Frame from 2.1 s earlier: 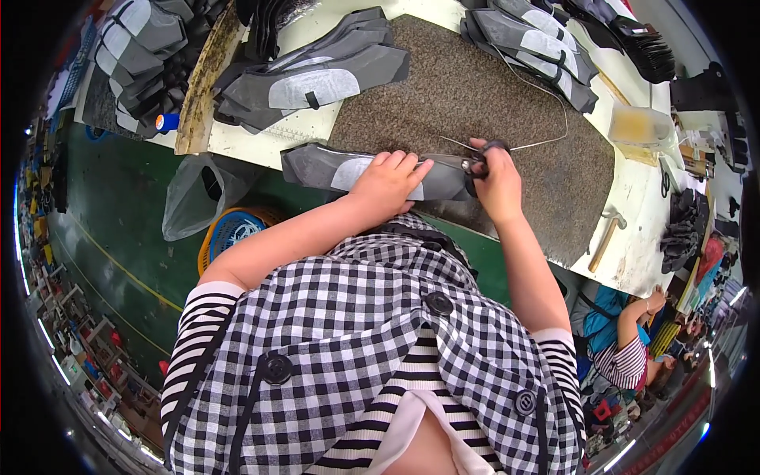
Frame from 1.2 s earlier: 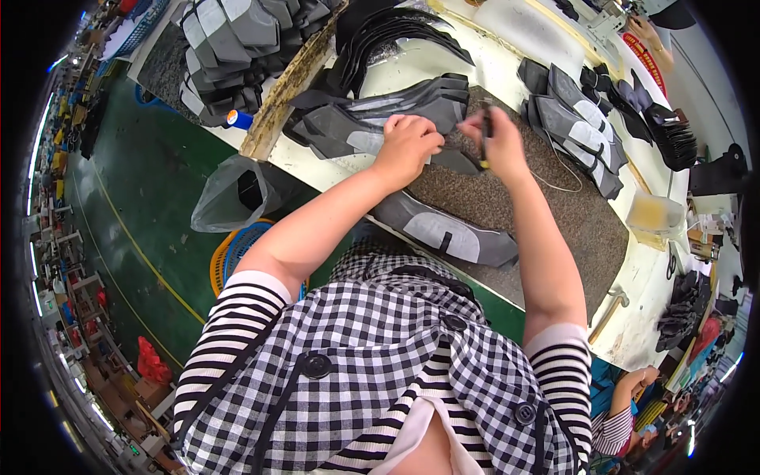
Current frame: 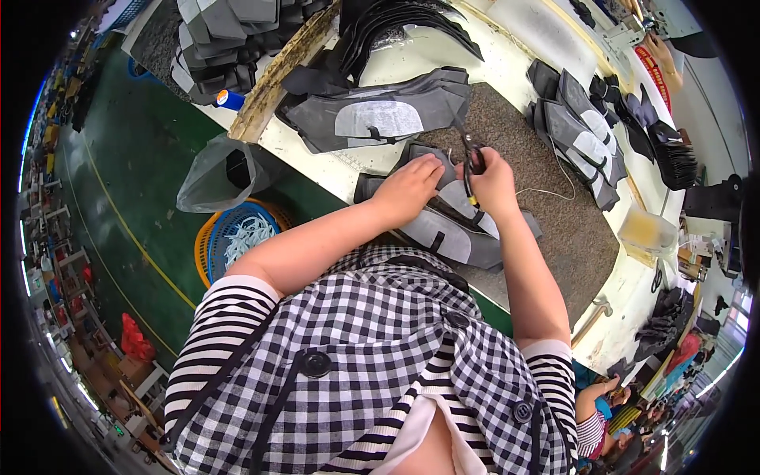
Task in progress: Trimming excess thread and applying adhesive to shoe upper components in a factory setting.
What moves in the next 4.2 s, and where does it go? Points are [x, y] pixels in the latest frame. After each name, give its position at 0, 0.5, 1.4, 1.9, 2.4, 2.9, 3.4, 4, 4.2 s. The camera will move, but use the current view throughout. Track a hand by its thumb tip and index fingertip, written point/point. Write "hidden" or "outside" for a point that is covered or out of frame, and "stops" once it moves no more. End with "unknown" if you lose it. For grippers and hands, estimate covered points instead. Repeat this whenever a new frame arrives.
black-handled scissors: [469, 152] [453, 144] [539, 213] [534, 204] [548, 198] [533, 258] [542, 213] [587, 252] [584, 265]
thin white thread: [566, 176] [562, 174] [560, 172] [558, 177] [560, 176] [562, 184] [559, 179] [549, 200] [545, 201]
gray shoe upper with white patch: [463, 199] [471, 202] [469, 202] [460, 194] [463, 195] [460, 195] [458, 192] [460, 209] [428, 229]
left hand: [435, 194]/[443, 169] [433, 194]/[441, 165] [437, 196]/[453, 167] [485, 238]/[505, 204] [485, 241]/[509, 204] [487, 242]/[514, 208] [484, 242]/[513, 208] [432, 234]/[473, 191] [400, 239]/[438, 209]
right hand: [462, 168]/[476, 163] [462, 163]/[466, 151] [529, 218]/[538, 217] [523, 218]/[534, 213] [546, 214]/[557, 206] [527, 268]/[540, 272] [538, 226]/[549, 226] [572, 236]/[576, 240] [569, 251]/[573, 254]

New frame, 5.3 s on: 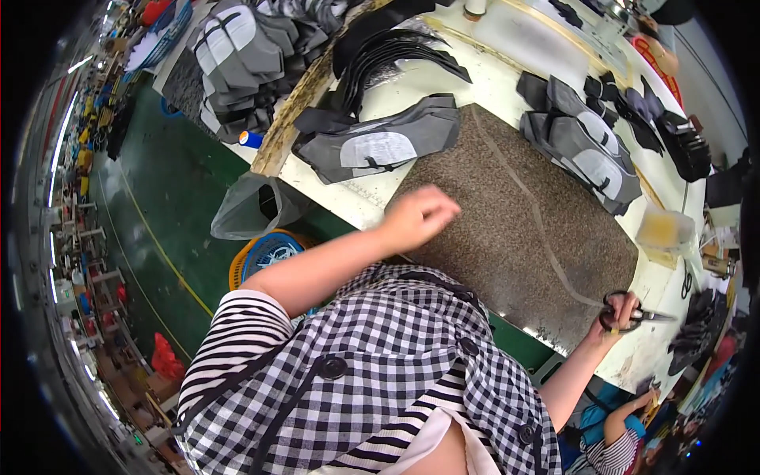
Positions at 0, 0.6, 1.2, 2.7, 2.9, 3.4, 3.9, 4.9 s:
black-handled scissors: [633, 315] [449, 99] [433, 104] [413, 199] [416, 194] [506, 225] [504, 220] [544, 239]
thin white thread: [537, 214] [520, 150] [520, 158] [526, 181] [526, 180] [523, 172] [512, 173] [537, 184]
gray shoe upper with white patch: [376, 148] [365, 151] [319, 146] [445, 243] stops
left hand: [449, 215]/[455, 211] [430, 137]/[427, 117] [306, 127]/[318, 125] [408, 238]/[415, 213] [410, 237]/[416, 213] [411, 235]/[422, 208] [419, 240]/[430, 212] [466, 269]/[489, 233]
right hand: [627, 293]/[630, 300] [443, 112]/[454, 108] [441, 121]/[446, 109] [430, 208]/[435, 198] [430, 203]/[436, 196] [494, 239]/[507, 237] [502, 238]/[511, 232] [537, 254]/[549, 249]

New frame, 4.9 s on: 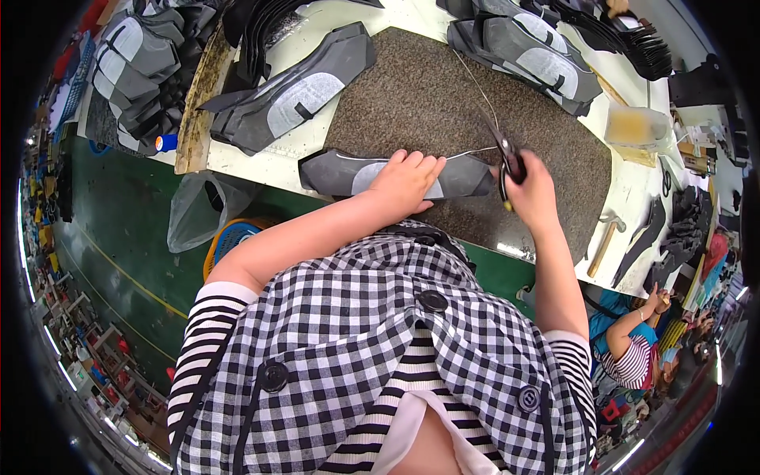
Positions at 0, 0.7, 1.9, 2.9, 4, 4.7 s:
black-handled scissors: [506, 152] [502, 191] [464, 212] [439, 176] [431, 78] [341, 43]
thin white thread: [484, 95] [486, 108] [486, 108] [459, 102] [412, 49] [412, 36]
gray shoe upper with white patch: [394, 177] [394, 177] [359, 186] [356, 186] [443, 151] [443, 151]
gray shoe upper with white patch: [303, 101] [303, 101] [303, 101] [303, 101] [295, 110] [120, 165]
left hand: [428, 202]/[442, 158] [429, 203]/[446, 157] [389, 215]/[415, 171] [386, 216]/[424, 167] [333, 77]/[328, 65] [61, 211]/[63, 190]
right hand: [502, 170]/[514, 162] [502, 211]/[520, 201] [462, 235]/[484, 221] [453, 176]/[449, 161] [426, 91]/[436, 88] [358, 54]/[357, 42]

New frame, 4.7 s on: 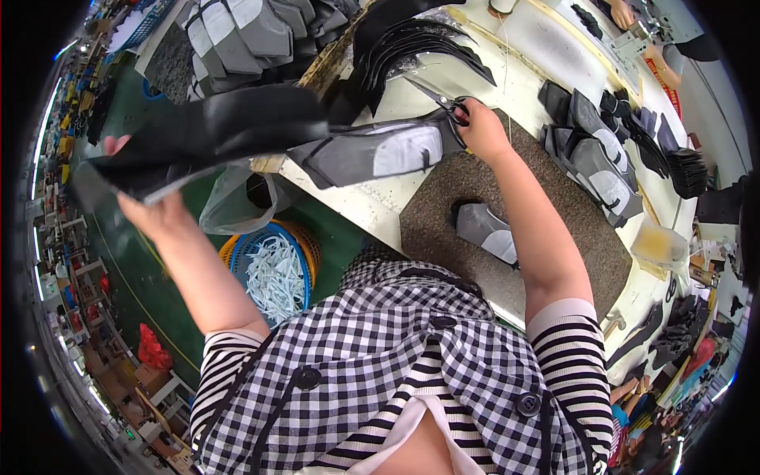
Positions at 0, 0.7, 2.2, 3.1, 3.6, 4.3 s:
black-handled scissors: [450, 107] [551, 308] [514, 271] [511, 246] [504, 260] [518, 300]
thin white thread: [509, 122] [529, 213] [527, 197] [537, 195] stops
gray shoe upper with white patch: [202, 137] [451, 255] [458, 264] [474, 269] [451, 263] [451, 261]
left hand: [120, 158]/[128, 135] [488, 278]/[504, 268] [424, 252]/[440, 226] [468, 274]/[486, 257] [463, 286]/[486, 258] [458, 286]/[495, 257]
right hand: [462, 124]/[464, 111] [516, 325]/[526, 315] [504, 281]/[517, 277] [511, 263]/[520, 253] [515, 269]/[520, 263] [508, 313]/[528, 313]

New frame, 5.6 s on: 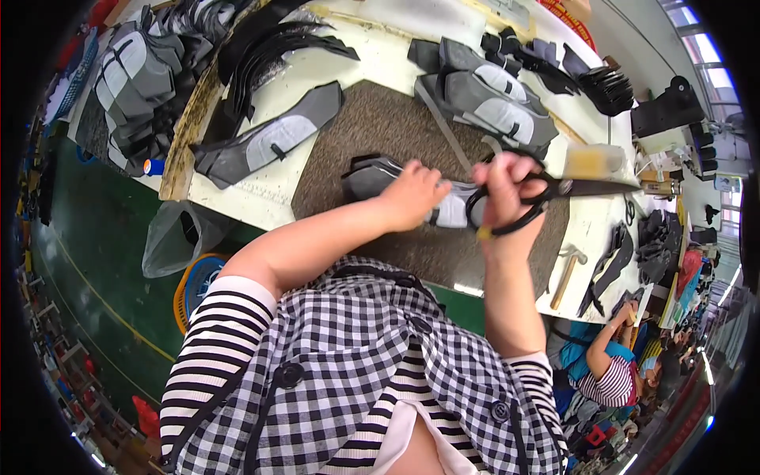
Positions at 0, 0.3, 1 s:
black-handled scissors: [556, 188] [542, 212] [478, 176]
thin white thread: [449, 133] [429, 126] [423, 136]
gray shoe upper with white patch: [433, 194] [503, 149] [487, 137]
gray shoe upper with white patch: [445, 204] [501, 143] [489, 119]
stack of gray shoe uppers: [275, 139] [275, 139] [319, 194]
left hand: [435, 207]/[457, 183] [491, 190]/[506, 161] [341, 224]/[366, 188]
right hand: [495, 170]/[516, 182] [464, 207]/[490, 194] [455, 168]/[462, 165]

